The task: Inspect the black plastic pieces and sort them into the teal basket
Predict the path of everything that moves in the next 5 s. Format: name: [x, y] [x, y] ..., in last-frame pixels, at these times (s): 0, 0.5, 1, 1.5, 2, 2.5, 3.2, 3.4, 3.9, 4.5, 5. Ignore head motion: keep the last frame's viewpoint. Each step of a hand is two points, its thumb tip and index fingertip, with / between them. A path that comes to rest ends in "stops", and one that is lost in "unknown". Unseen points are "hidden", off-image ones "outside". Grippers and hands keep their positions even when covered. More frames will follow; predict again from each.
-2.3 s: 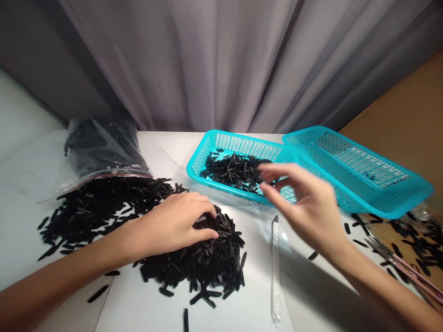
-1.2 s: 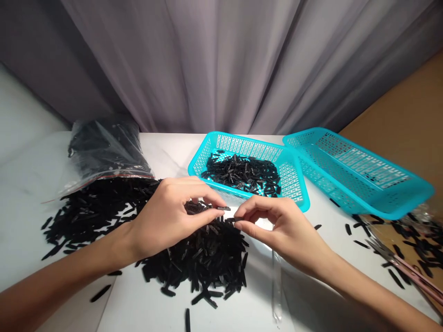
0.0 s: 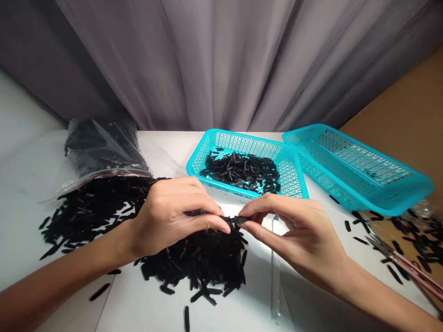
black plastic piece: hidden hidden hidden hidden [229, 210] [235, 208] [242, 206] stops
small bunch of black plastic pieces: [238, 220] [241, 212] [240, 217] [239, 228] [243, 215] [245, 208] [251, 212] [252, 213] [254, 213] stops
left hand: [229, 225]/[224, 222] [230, 226]/[224, 223] [230, 230]/[226, 223] [234, 234]/[228, 227] [230, 205]/[224, 205] [238, 199]/[241, 195] [239, 207]/[238, 204] [238, 207]/[238, 203] [239, 208]/[239, 204] [237, 199]/[236, 207] [237, 196]/[234, 210]
right hand: [243, 220]/[243, 220] [245, 214]/[244, 216] [242, 219]/[243, 221] [235, 238]/[242, 233] [237, 231]/[246, 223] [240, 219]/[246, 215] [245, 222]/[251, 210] [246, 219]/[253, 209] [250, 221]/[255, 210] [250, 216]/[255, 210] [250, 212]/[254, 208]

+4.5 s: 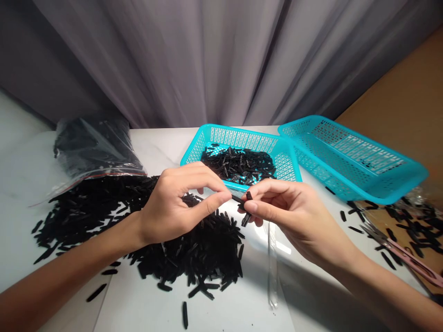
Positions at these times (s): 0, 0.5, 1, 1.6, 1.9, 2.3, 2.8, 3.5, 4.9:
small bunch of black plastic pieces: [247, 207] [248, 205] [244, 194] [240, 198] [239, 197] [239, 198] [240, 196] stops
left hand: [229, 195]/[229, 202] [230, 192]/[227, 206] [223, 176]/[221, 157] [233, 195]/[234, 191] [233, 197]/[234, 193] [234, 200]/[234, 195] [233, 190]/[231, 187] [234, 200]/[236, 202] [229, 196]/[233, 199]
right hand: [243, 211]/[248, 205] [243, 207]/[247, 203] [240, 196]/[244, 192] [238, 205]/[239, 197] [239, 204]/[241, 198] [239, 204]/[238, 197] [250, 180]/[253, 168] [245, 193]/[248, 185] [245, 197]/[250, 189]

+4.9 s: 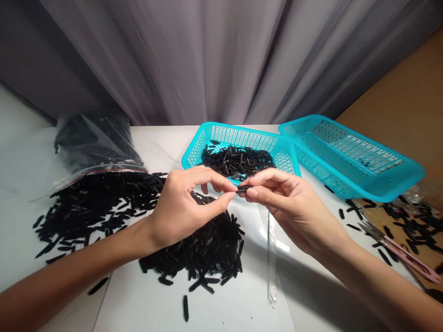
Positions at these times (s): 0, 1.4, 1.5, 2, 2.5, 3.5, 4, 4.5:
pile of black plastic pieces: [197, 247] [197, 247] [197, 247] [197, 247] [197, 247] [197, 247] [197, 247] [203, 253]
left hand: [231, 192]/[235, 194] [233, 193]/[235, 196] [233, 193]/[234, 196] [238, 193]/[238, 194] [238, 193]/[238, 196] [236, 194]/[239, 197] [234, 223]/[233, 193] [199, 287]/[222, 210]
right hand: [247, 192]/[251, 185] [243, 199]/[247, 189] [243, 201]/[247, 191] [240, 205]/[246, 189] [242, 205]/[243, 191] [241, 204]/[250, 196] [250, 179]/[251, 160] [214, 302]/[205, 215]

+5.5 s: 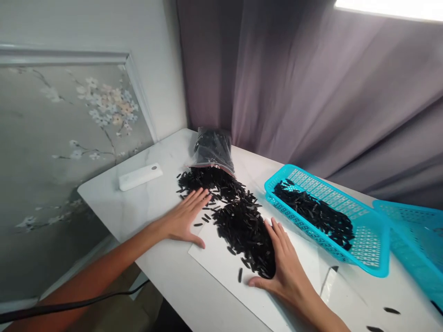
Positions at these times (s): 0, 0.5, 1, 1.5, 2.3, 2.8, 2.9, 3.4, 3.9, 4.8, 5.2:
pile of black plastic pieces: [244, 234] [241, 227] [251, 232] [250, 239] [247, 240] [252, 244] [253, 246] [259, 248] [265, 258] stops
left hand: [204, 248]/[211, 197] [224, 252]/[244, 202] [245, 258]/[247, 206] [237, 252]/[240, 204] [239, 221]/[232, 193] [244, 281]/[256, 217] [245, 285]/[258, 219] [243, 278]/[256, 228] [256, 234]/[263, 221] [290, 234]/[291, 235] [310, 245]/[312, 245]
right hand: [247, 276]/[266, 223] [236, 263]/[260, 214] [237, 268]/[266, 219] [252, 260]/[269, 223] [251, 265]/[268, 228] [245, 259]/[263, 220] [239, 265]/[262, 218] [265, 253]/[267, 237] [288, 243]/[285, 241] [286, 250]/[286, 234] [325, 257]/[323, 250]

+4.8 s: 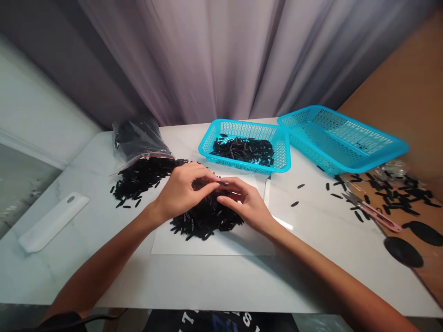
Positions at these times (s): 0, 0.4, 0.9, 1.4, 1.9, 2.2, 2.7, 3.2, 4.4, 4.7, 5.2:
small bunch of black plastic pieces: hidden [229, 184] [238, 186] [240, 186] [245, 183] [242, 182] [242, 182] [243, 182] [245, 180] stops
left hand: [217, 183]/[218, 183] [223, 184]/[223, 183] [228, 183]/[231, 186] [233, 185]/[232, 187] [233, 149]/[231, 134] [236, 183]/[238, 180] [236, 180]/[238, 179] [234, 179]/[240, 179] [235, 179]/[238, 180] [237, 179]/[239, 181] [244, 164]/[244, 155]
right hand: [219, 198]/[218, 184] [234, 186]/[232, 182] [243, 187]/[241, 183] [244, 187]/[242, 183] [247, 174]/[241, 173] [243, 182]/[239, 172] [241, 181]/[236, 172] [244, 183]/[242, 175] [247, 184]/[245, 178] [247, 184]/[245, 178] [248, 179]/[247, 173]

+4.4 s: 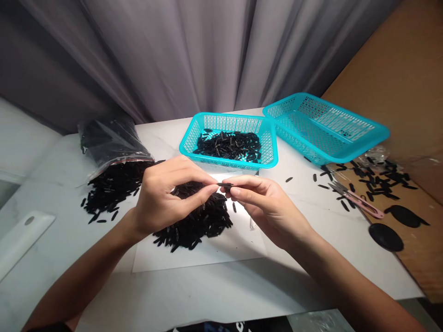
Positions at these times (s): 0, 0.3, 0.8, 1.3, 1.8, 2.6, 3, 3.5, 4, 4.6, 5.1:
small bunch of black plastic pieces: [226, 186] [225, 187] [228, 184] [226, 181] [227, 183] [228, 184] [228, 184] [330, 167] [238, 201] [227, 185] [231, 186]
left hand: [214, 186]/[217, 188] [216, 186]/[218, 188] [225, 166]/[225, 155] [222, 177]/[219, 182] [220, 179]/[219, 184] [220, 181]/[222, 184] [220, 181]/[221, 184] [223, 180]/[223, 181] [236, 206]/[238, 203] [220, 185]/[221, 185] [221, 185]/[223, 185]
right hand: [228, 190]/[226, 184] [228, 190]/[225, 183] [229, 184]/[229, 175] [230, 184]/[228, 177] [231, 186]/[231, 179] [231, 188]/[230, 179] [232, 188]/[230, 180] [322, 176]/[321, 172] [238, 190]/[243, 201] [231, 187]/[231, 182] [235, 188]/[235, 190]

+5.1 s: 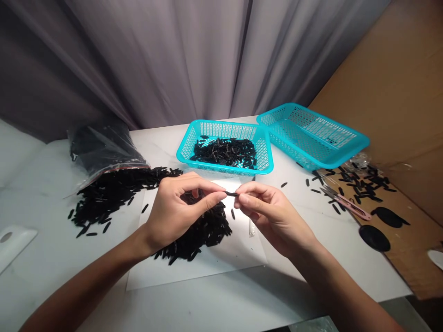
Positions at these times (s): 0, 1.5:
small bunch of black plastic pieces: [232, 194] [244, 199]
left hand: [223, 193]/[224, 194] [232, 197]/[234, 193]
right hand: [237, 197]/[236, 198] [249, 174]/[233, 175]

